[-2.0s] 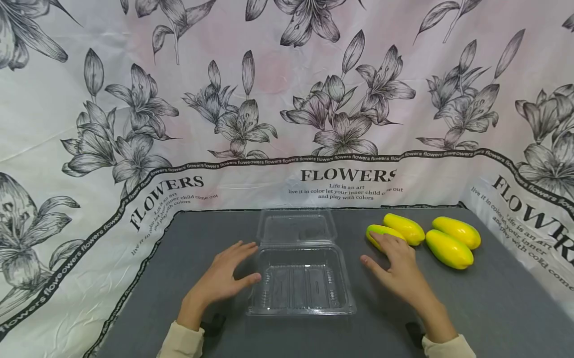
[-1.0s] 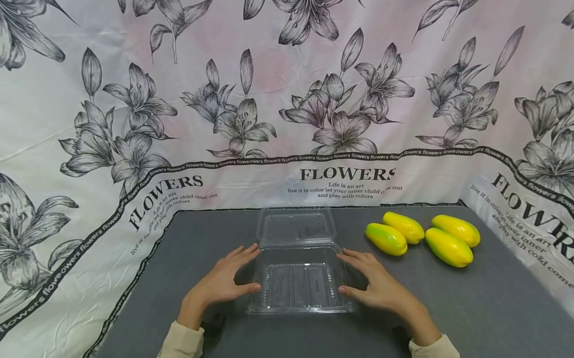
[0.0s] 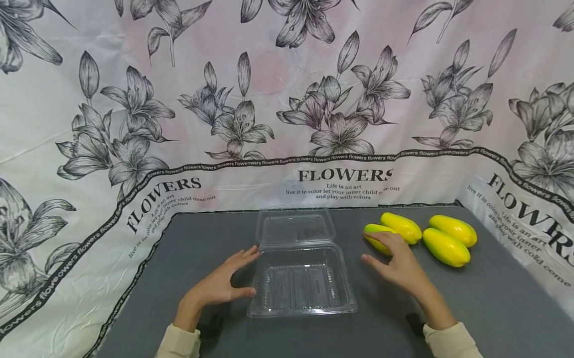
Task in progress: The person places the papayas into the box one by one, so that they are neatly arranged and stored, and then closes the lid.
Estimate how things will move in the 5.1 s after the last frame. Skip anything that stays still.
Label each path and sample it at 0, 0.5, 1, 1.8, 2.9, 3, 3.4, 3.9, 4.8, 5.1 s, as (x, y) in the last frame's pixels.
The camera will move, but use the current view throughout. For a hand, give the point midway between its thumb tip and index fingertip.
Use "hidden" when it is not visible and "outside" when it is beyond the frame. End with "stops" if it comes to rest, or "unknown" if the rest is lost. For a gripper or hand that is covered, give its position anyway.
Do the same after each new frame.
yellow-green papaya: (379, 236) (382, 238) (382, 240) (381, 245) (373, 238) (369, 235) (355, 229) (333, 227) (305, 233) (294, 235)
right hand: (367, 245) (384, 233) (383, 232) (383, 236) (375, 229) (372, 226) (358, 221) (337, 221) (308, 227) (298, 229)

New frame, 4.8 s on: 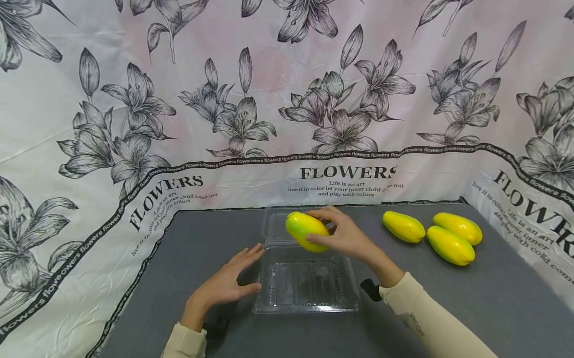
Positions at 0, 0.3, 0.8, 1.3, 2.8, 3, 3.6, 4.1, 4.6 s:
yellow-green papaya: (308, 232) (296, 233) (285, 246) (283, 255) (281, 264) stops
right hand: (310, 225) (300, 227) (289, 241) (286, 251) (283, 259) (285, 259) (288, 257) (305, 252) (333, 243)

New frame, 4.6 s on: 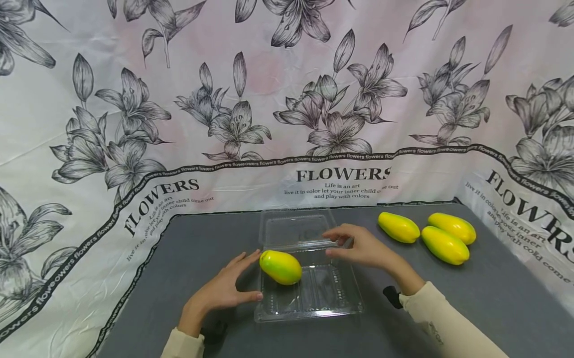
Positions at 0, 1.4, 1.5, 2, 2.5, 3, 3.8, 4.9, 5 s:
yellow-green papaya: (399, 228) (399, 228) (399, 228) (396, 226) (397, 227) (399, 228) (393, 227) (384, 225) (379, 225)
right hand: (328, 245) (379, 226) (382, 224) (395, 220) (400, 219) (403, 219) (395, 221) (389, 220) (386, 219)

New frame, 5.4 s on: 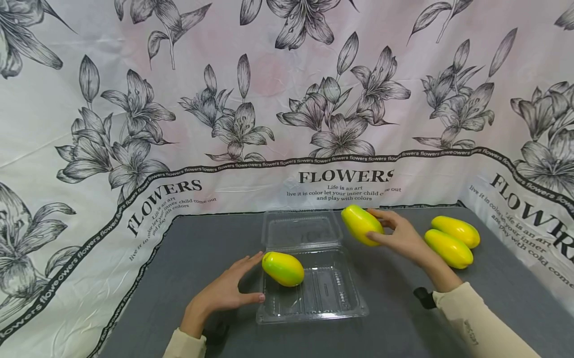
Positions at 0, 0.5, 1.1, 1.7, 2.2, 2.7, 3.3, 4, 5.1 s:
yellow-green papaya: (362, 226) (338, 230) (311, 245) (289, 272) (285, 290) (285, 297) stops
right hand: (370, 221) (346, 227) (318, 245) (296, 270) (294, 287) (295, 293) (293, 295) (293, 292) (318, 268)

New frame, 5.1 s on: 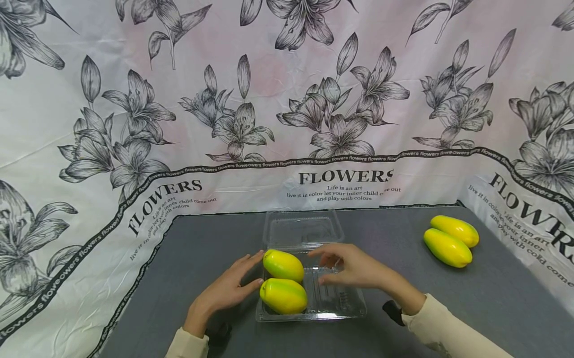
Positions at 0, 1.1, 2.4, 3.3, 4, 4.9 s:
right hand: (318, 267) (369, 244) (396, 240) (441, 231) (450, 239) (446, 245)

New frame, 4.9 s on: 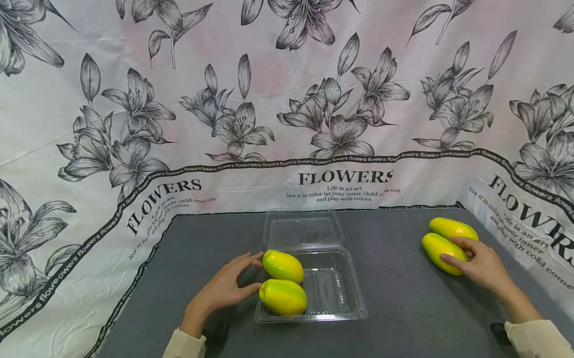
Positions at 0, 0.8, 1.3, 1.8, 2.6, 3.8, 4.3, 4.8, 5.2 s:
yellow-green papaya: (444, 254) (433, 260) (428, 263) (417, 256) (391, 251) (356, 255) (341, 254) (328, 263) (324, 268)
right hand: (445, 247) (435, 253) (429, 255) (417, 248) (394, 244) (361, 249) (346, 249) (334, 257) (329, 263)

